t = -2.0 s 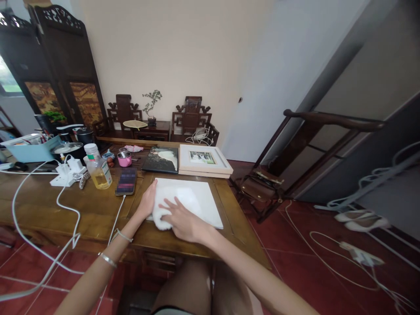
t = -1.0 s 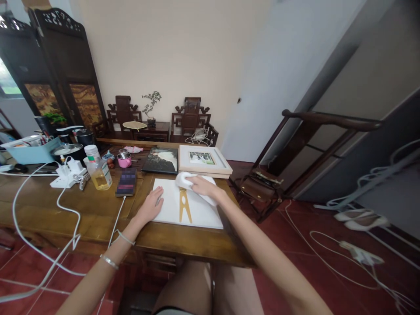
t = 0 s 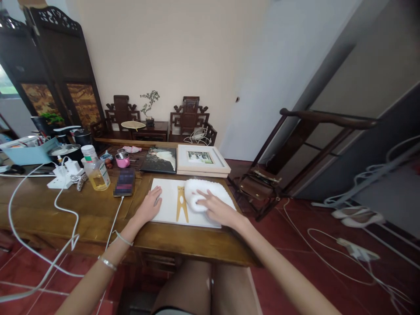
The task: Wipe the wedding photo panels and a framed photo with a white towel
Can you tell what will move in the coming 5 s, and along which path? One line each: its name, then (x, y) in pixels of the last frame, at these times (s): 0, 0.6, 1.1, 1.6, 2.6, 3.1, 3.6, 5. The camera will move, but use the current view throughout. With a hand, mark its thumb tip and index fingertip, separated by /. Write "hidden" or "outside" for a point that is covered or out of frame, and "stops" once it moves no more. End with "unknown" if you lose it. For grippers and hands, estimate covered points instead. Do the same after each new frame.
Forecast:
white towel: (205, 194) (204, 189) (212, 213) (202, 185) (191, 183) (194, 220) (187, 182) (173, 210)
right hand: (212, 212)/(194, 208) (215, 202)/(198, 198) (229, 228)/(210, 228) (203, 198)/(188, 193) (188, 196)/(176, 191) (199, 244)/(181, 242) (181, 193)/(171, 189) (173, 231)/(159, 229)

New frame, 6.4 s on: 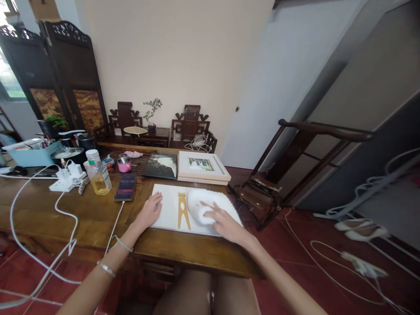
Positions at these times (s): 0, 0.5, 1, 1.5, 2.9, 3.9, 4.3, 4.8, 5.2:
white towel: (209, 207) (209, 208) (209, 205) (212, 210) (197, 196) (188, 201) (191, 227) (186, 189) (183, 224)
right hand: (218, 226)/(201, 220) (219, 227)/(202, 224) (216, 217)/(201, 217) (219, 221)/(203, 221) (197, 206)/(183, 206) (186, 218)/(173, 213) (200, 252)/(178, 246) (181, 201)/(172, 196) (185, 247)/(169, 244)

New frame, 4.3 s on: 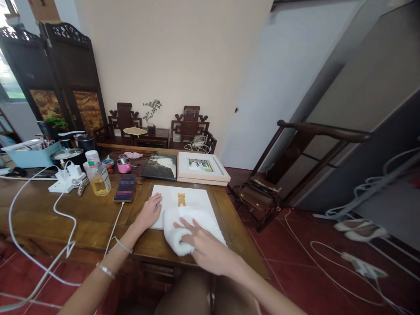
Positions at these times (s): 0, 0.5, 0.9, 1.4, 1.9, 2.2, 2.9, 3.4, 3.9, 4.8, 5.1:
white towel: (190, 227) (186, 190) (183, 225) (179, 197) (184, 211) (178, 189) (210, 196) (213, 218) (205, 199) (202, 193) (216, 228)
left hand: (161, 204)/(165, 198) (160, 202)/(163, 196) (160, 198)/(163, 195) (158, 195)/(160, 189) (163, 201)/(165, 196) (162, 204)/(167, 198) stops
right hand: (200, 253)/(178, 247) (180, 202)/(172, 197) (185, 248)/(169, 245) (174, 211)/(165, 205) (189, 224)/(174, 223) (172, 193)/(163, 194) (213, 204)/(201, 200) (227, 238)/(207, 231) (210, 214)/(195, 210) (206, 201)/(195, 200) (228, 245)/(209, 245)

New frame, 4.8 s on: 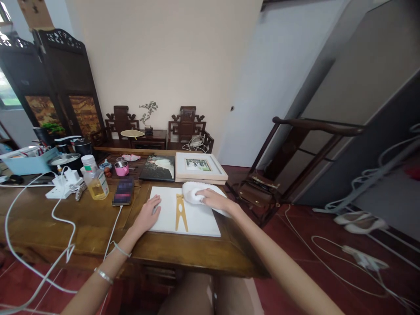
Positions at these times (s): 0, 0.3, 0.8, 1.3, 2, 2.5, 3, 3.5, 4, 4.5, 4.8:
white towel: (201, 193) (215, 228) (202, 193) (215, 227) (193, 199) (193, 218) (184, 199) (183, 212) (172, 201) (183, 202) (168, 187)
left hand: (161, 206)/(163, 200) (161, 207)/(164, 200) (161, 207)/(164, 200) (161, 207)/(164, 200) (161, 207)/(163, 200) (161, 207)/(163, 200) (160, 206)/(163, 199) (160, 207)/(164, 199) (153, 195)/(156, 189) (159, 205)/(163, 200) (159, 206)/(163, 200)
right hand: (205, 201)/(194, 200) (227, 244)/(208, 246) (202, 200)/(192, 199) (226, 239)/(214, 242) (189, 212)/(177, 208) (202, 237)/(184, 236) (179, 217)/(170, 211) (186, 227)/(173, 223) (167, 218)/(159, 213) (185, 211)/(175, 209) (165, 187)/(159, 190)

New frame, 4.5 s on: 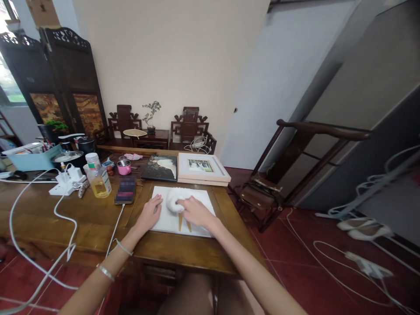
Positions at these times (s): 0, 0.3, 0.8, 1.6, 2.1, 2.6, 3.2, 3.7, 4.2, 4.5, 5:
white towel: (185, 202) (169, 187) (210, 194) (203, 190) (214, 225) (205, 194) (207, 202) (212, 212) (206, 201) (202, 191) (215, 229)
right hand: (187, 211)/(176, 209) (166, 187)/(160, 189) (209, 202)/(200, 200) (203, 201)/(193, 197) (228, 246)/(206, 240) (205, 207)/(195, 204) (210, 214)/(198, 212) (214, 228)/(199, 224) (208, 210)/(198, 207) (201, 197)/(194, 195) (227, 247)/(212, 248)

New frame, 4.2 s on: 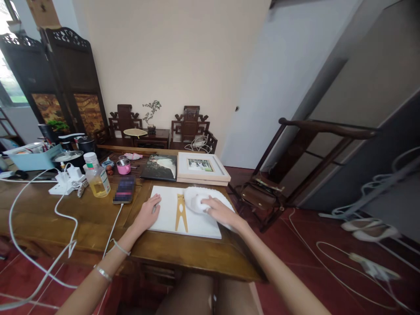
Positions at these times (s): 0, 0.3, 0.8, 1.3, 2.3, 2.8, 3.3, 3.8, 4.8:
white towel: (205, 200) (202, 191) (214, 229) (188, 191) (180, 191) (182, 215) (168, 187) (206, 192) (201, 192)
right hand: (208, 210)/(198, 207) (201, 197)/(194, 194) (226, 247)/(211, 249) (182, 202)/(173, 196) (171, 205)/(164, 198) (186, 230)/(175, 228) (163, 190)/(157, 190) (205, 201)/(197, 197) (202, 198)/(194, 195)

